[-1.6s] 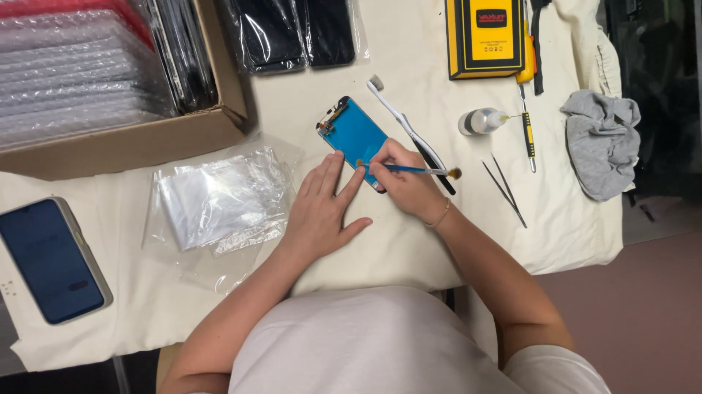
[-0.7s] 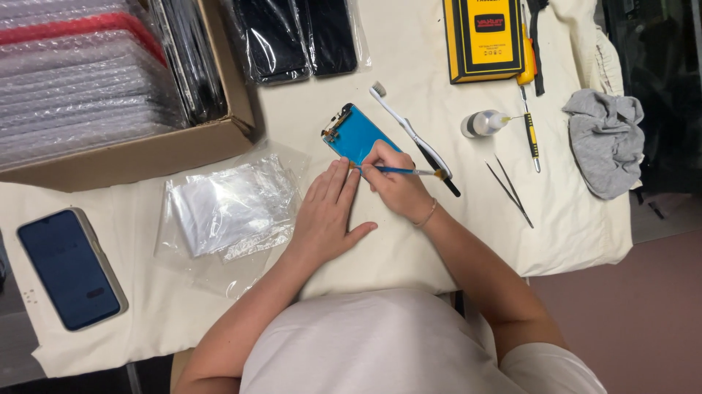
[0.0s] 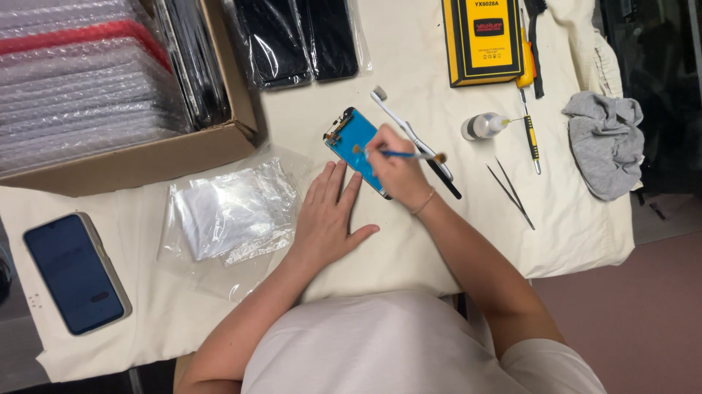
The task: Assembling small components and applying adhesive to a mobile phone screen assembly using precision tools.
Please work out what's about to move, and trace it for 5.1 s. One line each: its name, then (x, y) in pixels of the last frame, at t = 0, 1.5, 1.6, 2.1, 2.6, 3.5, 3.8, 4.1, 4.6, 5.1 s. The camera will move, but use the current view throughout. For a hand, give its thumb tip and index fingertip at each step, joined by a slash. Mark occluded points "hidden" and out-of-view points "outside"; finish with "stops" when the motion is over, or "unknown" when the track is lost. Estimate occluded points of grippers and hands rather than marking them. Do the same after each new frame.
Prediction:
blue-backed phone screen assembly: (362, 149) (361, 151) (359, 151) (362, 147) (368, 150) (369, 151) (354, 166) (342, 179) stops
blue double-ended brush: (399, 154) (399, 129) (387, 137) (404, 173) (451, 197) (496, 204) (503, 133) (471, 174) (444, 177) (439, 174)
needle-tip squeeze bottle: (484, 126) (484, 126) (484, 126) (484, 126) (484, 126) (484, 126) (481, 123) (449, 156) (429, 165) (431, 164)
left hand: (381, 228)/(358, 174) (381, 227)/(360, 174) (380, 228)/(359, 174) (380, 227)/(360, 173) (379, 229)/(369, 176) (368, 194)/(395, 158) (376, 196)/(372, 151) (371, 205)/(356, 162) stops
right hand: (370, 149)/(368, 151) (368, 120)/(366, 123) (358, 127)/(357, 130) (373, 165)/(373, 167) (423, 178)/(422, 180) (467, 188)/(461, 178) (472, 134)/(498, 120) (435, 164)/(461, 148) (432, 170)/(438, 153) (436, 169)/(440, 154)

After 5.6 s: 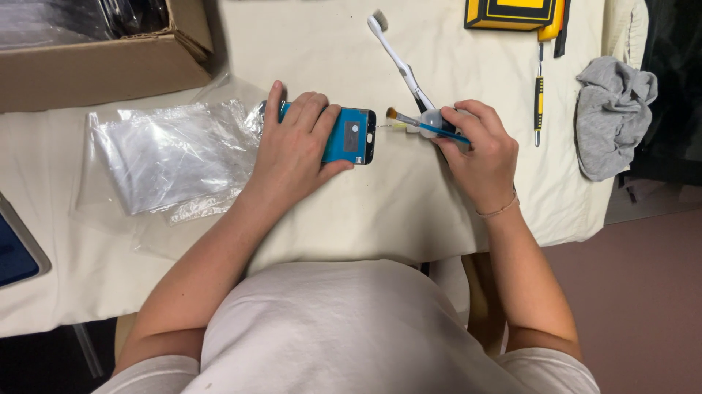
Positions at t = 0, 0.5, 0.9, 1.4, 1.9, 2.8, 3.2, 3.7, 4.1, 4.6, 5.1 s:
blue double-ended brush: (444, 132) (437, 149) (479, 148) (516, 87) (505, 192) (426, 156) (430, 164) (421, 180) (423, 178) (428, 180) (428, 182)
needle-tip squeeze bottle: (434, 123) (431, 141) (469, 124) (498, 74) stops
right hand: (436, 132)/(445, 111) (433, 149)/(435, 129) (451, 134)/(478, 107) (488, 86)/(522, 63) (500, 164)/(463, 142) (397, 134)/(392, 134) (402, 141)/(387, 139) (394, 155)/(377, 153) (396, 152)/(379, 152) (398, 158)/(383, 162) (395, 164)/(382, 170)

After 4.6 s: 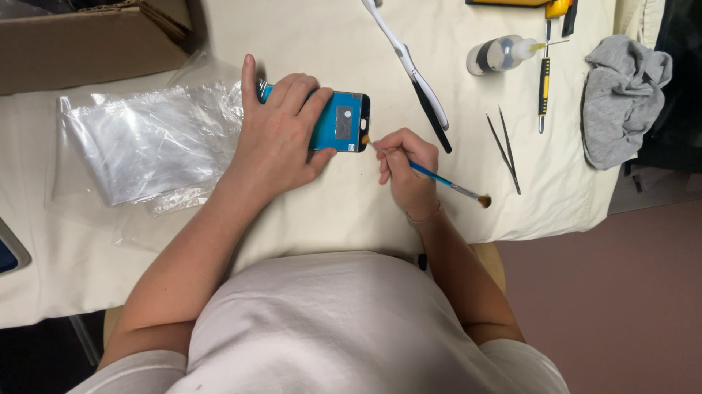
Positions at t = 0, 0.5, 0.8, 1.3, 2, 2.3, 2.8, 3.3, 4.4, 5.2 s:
blue double-ended brush: (423, 171) (423, 174) (414, 168) (420, 133) (449, 179) (467, 161) (457, 147) stops
black tweezers: (506, 153) (506, 153) (506, 153) (506, 153) (506, 153) (506, 153) (448, 153) (396, 153) (397, 139) (354, 151)
left hand: (333, 152)/(327, 94) (334, 151)/(326, 95) (333, 152)/(327, 95) (333, 153)/(327, 96) (332, 154)/(325, 96) (329, 150)/(325, 94) (331, 152)/(327, 95) (332, 151)/(327, 96) (333, 152)/(328, 97) (341, 128)/(336, 76)
right hand: (393, 148)/(376, 152) (390, 154)/(375, 161) (388, 137)/(373, 136) (393, 105)/(376, 103) (421, 163)/(420, 170) (455, 156)/(467, 167) (445, 156)/(451, 138) (405, 156)/(398, 148) (409, 142)/(402, 137) (370, 156)/(361, 146)

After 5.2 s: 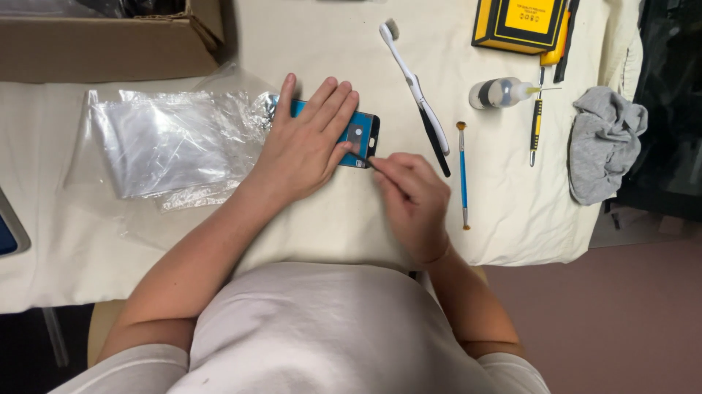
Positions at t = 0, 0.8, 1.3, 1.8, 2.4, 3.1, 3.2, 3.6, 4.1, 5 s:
black tweezers: (371, 163) (400, 163) (404, 161) (411, 152) (402, 143) (403, 155) (402, 158) (402, 157) (404, 150) (407, 138)
left hand: (355, 142)/(355, 95) (349, 138)/(354, 94) (361, 158)/(364, 103) stops
right hand: (381, 170)/(374, 160) (399, 168)/(400, 146) (410, 167)/(402, 154) (415, 159)/(407, 145) (414, 146)/(403, 142) (414, 154)/(403, 155) (413, 157)/(402, 158) (413, 158)/(401, 157) (410, 149)/(401, 150) (415, 142)/(407, 136)

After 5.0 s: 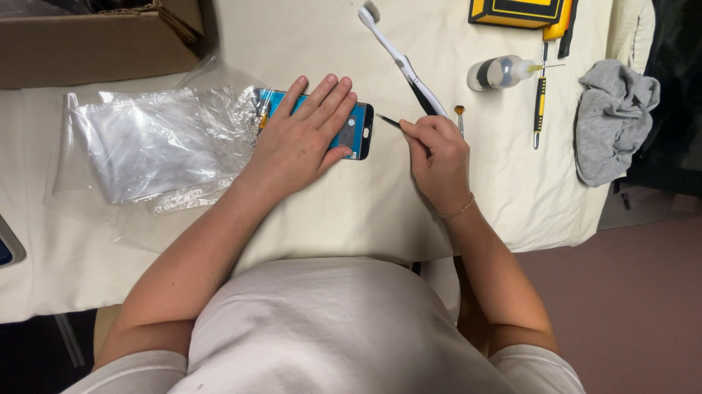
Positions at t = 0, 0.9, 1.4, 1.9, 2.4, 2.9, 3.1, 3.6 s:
black tweezers: (400, 126) (399, 132) (334, 151) (355, 163) (345, 165) (348, 169) (350, 171) (353, 179)
left hand: (353, 151)/(355, 96) (352, 150)/(355, 97) (347, 143)/(354, 95) (347, 135)/(354, 91) (349, 136)/(354, 90) (349, 138)/(354, 91) (348, 138)/(354, 94) (357, 140)/(361, 94)
right hand: (410, 130)/(401, 124) (410, 132)/(397, 129) (347, 154)/(332, 144) (364, 168)/(353, 152) (352, 169)/(340, 152) (358, 171)/(347, 159) (356, 179)/(344, 163) (359, 185)/(349, 168)

